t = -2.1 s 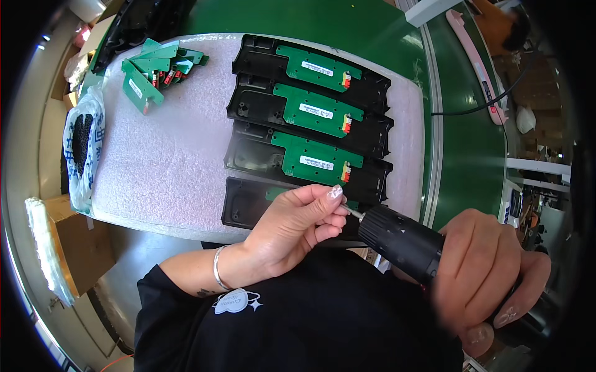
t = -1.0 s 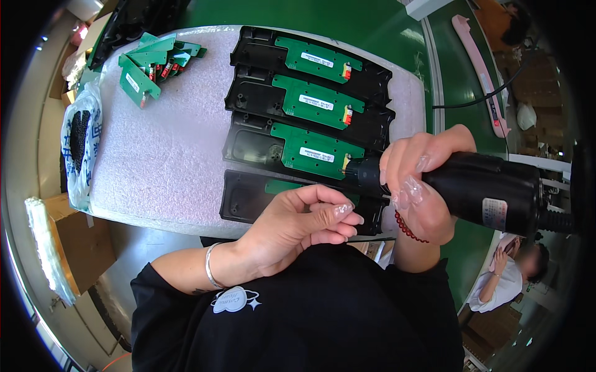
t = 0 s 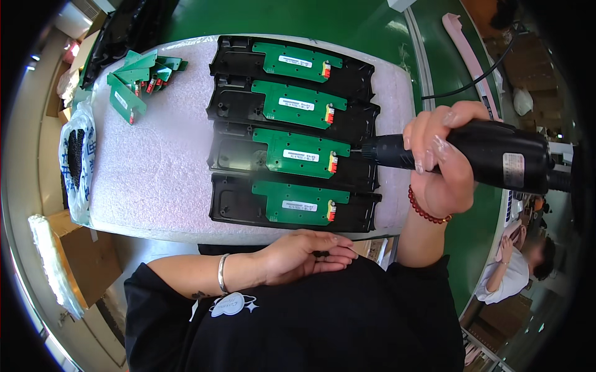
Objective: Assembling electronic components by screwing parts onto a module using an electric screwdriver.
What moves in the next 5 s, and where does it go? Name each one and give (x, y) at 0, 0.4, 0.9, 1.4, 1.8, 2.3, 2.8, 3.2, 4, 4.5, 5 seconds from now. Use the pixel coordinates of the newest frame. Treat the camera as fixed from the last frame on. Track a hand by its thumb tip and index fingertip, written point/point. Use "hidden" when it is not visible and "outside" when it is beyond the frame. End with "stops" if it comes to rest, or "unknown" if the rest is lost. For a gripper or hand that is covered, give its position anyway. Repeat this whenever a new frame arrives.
black electric screwdriver: (461, 152) (458, 137) (449, 127) (432, 280) (436, 231) (426, 207) (420, 292) (414, 281) (417, 235) (416, 304) (409, 305)
handful of small black screws: (321, 253) (330, 243) (324, 244) (318, 245) (313, 245) (314, 246) (316, 246) (317, 247) hidden hidden hidden
left hand: (338, 237)/(352, 245) (343, 224)/(362, 234) (306, 180)/(318, 184) (312, 200)/(328, 205) (318, 217)/(342, 225) (318, 224)/(328, 225) (311, 215)/(324, 216) (324, 221)/(346, 228) (315, 229)/(327, 234) (318, 223)/(331, 229) (325, 229)/(341, 235)
right hand: (437, 147)/(457, 118) (434, 129)/(441, 100) (413, 123)/(420, 102) (446, 361)/(488, 330) (418, 245)/(449, 206) (378, 197)/(401, 173) (427, 332)/(480, 296) (399, 337)/(446, 310) (379, 233)/(410, 204) (409, 371)/(460, 352) (409, 358)/(447, 341)

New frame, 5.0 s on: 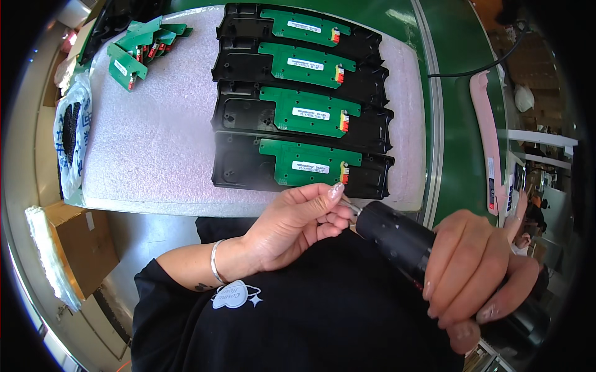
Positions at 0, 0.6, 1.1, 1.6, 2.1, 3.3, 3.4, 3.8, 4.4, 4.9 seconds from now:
black electric screwdriver: (442, 266) (448, 231) (457, 247) (463, 239) (467, 191) (425, 258) (424, 233) (414, 225) (418, 272) (423, 263)
handful of small black screws: hidden hidden hidden (342, 223) hidden hidden (309, 224) hidden hidden hidden
left hand: (335, 192)/(352, 200) (338, 220)/(352, 220) (330, 195)/(343, 195) (346, 191)/(366, 201) (342, 204)/(358, 211) (312, 194)/(334, 203) (315, 194)/(338, 202) (312, 217)/(330, 213) (290, 196)/(303, 192) (288, 192)/(301, 190)
right hand: (446, 331)/(489, 304) (404, 236)/(444, 206) (471, 292)/(514, 263) (459, 278)/(503, 253) (449, 188)/(476, 164) (415, 321)/(472, 292) (401, 272)/(451, 234) (366, 240)/(400, 200) (426, 354)/(495, 327) (438, 358)/(508, 312)

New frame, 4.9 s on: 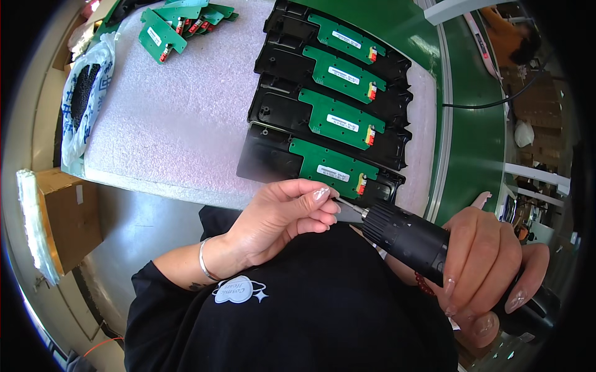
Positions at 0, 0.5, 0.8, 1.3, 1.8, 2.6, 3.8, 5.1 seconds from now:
black electric screwdriver: (452, 260) (436, 266) (431, 235) (419, 222) (433, 243) (438, 189) (430, 247) (429, 251)
left hand: (318, 193)/(329, 194) (316, 187)/(330, 198) (328, 197)/(347, 204) (317, 218)/(329, 219) (304, 195)/(318, 200) (320, 203)/(343, 215) (314, 185)/(338, 193) (304, 184)/(319, 187)
right hand: (466, 334)/(513, 297) (433, 343)/(491, 311) (417, 290)/(471, 252) (376, 240)/(417, 205) (425, 293)/(476, 258) (419, 203)/(451, 169) (448, 312)/(496, 289) (458, 338)/(507, 315)

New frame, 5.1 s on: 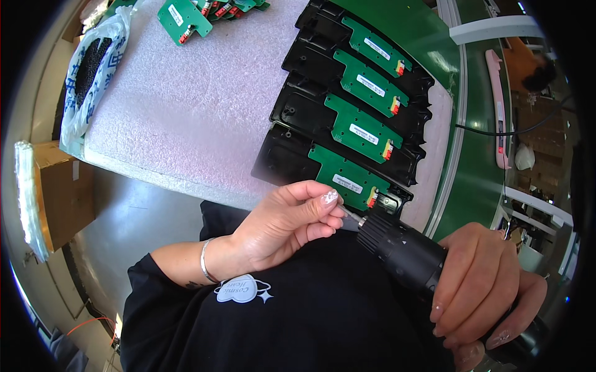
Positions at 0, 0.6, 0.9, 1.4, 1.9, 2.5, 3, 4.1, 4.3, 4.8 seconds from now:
black electric screwdriver: (442, 277) (438, 187) (426, 181) (498, 128) (452, 114) (467, 111) stops
black housing with green circuit board: (359, 85) (359, 85) (359, 85) (359, 85) (359, 85) (359, 85) (359, 87) (372, 138) (371, 160) (479, 232)
black housing with green circuit board: (332, 176) (332, 176) (332, 176) (332, 176) (332, 176) (324, 169) (329, 156) hidden hidden hidden
left hand: (322, 194)/(337, 198) (351, 204)/(367, 200) (351, 203)/(367, 198) (272, 170)/(301, 174) (79, 70)/(84, 76) (124, 46)/(117, 13) (339, 181)/(377, 137) (286, 142)/(358, 91) (287, 140)/(367, 108) outside
right hand: (459, 353)/(500, 338) (406, 197)/(446, 145) (377, 182)/(416, 140) (536, 112)/(527, 93) (456, 114)/(467, 104) (375, 210)/(384, 178) (382, 117)/(390, 91) (380, 165)/(367, 101) (361, 182)/(355, 116) (477, 236)/(472, 226)

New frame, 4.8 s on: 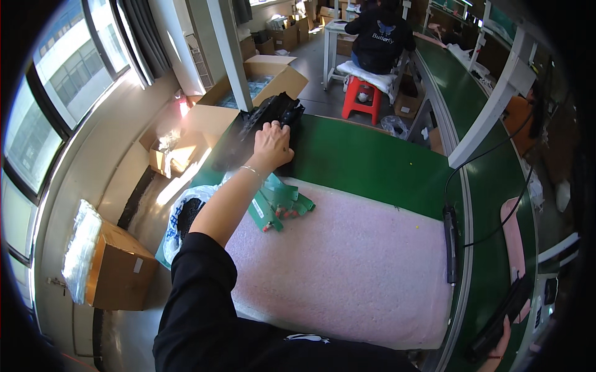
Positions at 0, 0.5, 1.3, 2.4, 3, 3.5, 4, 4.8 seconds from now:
black housing with green circuit board: (501, 318) (497, 330) (482, 363) (482, 363) hidden hidden hidden hidden
black housing with blue buttons: hidden hidden (369, 302) (348, 297) (351, 308) stops
black housing with blue buttons: hidden (286, 123) (377, 293) (392, 249) (352, 270) stops
black housing with blue buttons: hidden hidden (290, 143) (290, 143) (290, 143) (287, 143) (359, 187) (368, 245)
black housing with blue buttons: hidden hidden hidden hidden (263, 128) (260, 120) (248, 115) (259, 120)
left hand: (289, 145)/(286, 136) (283, 144)/(286, 133) (379, 283)/(382, 264) (349, 315)/(355, 313) (358, 328)/(375, 295) (259, 132)/(251, 123) (250, 132)/(243, 123) (249, 130)/(249, 120)
right hand: (504, 321)/(500, 316) (525, 324)/(533, 319) (416, 261)/(411, 253) (415, 248)/(417, 245) (376, 256)/(377, 252) (297, 147)/(304, 150) (385, 190)/(389, 188) (309, 154)/(313, 155)

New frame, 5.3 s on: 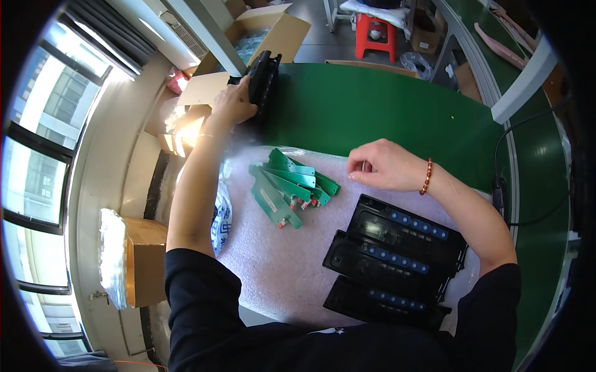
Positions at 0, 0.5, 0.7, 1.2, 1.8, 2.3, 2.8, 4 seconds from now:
black housing with blue buttons: (255, 84) (233, 82) (217, 82) (411, 185) (414, 266) (403, 273) (412, 272) (412, 213)
blue button strip: hidden hidden hidden (420, 186) (425, 238) (419, 249) (435, 245) (415, 202)
left hand: (249, 103)/(245, 79) (225, 92)/(225, 75) (213, 100)/(216, 85) (390, 188)/(409, 158) (408, 226)/(430, 230) (407, 231)/(431, 233) (409, 263)/(427, 243) (350, 264)/(351, 221)
right hand: (354, 173)/(357, 171) (357, 168)/(358, 166) (383, 194)/(383, 188) (451, 246)/(456, 231) (445, 238)/(444, 226) (448, 248)/(445, 241) (457, 243)/(459, 227) (482, 246)/(480, 220)

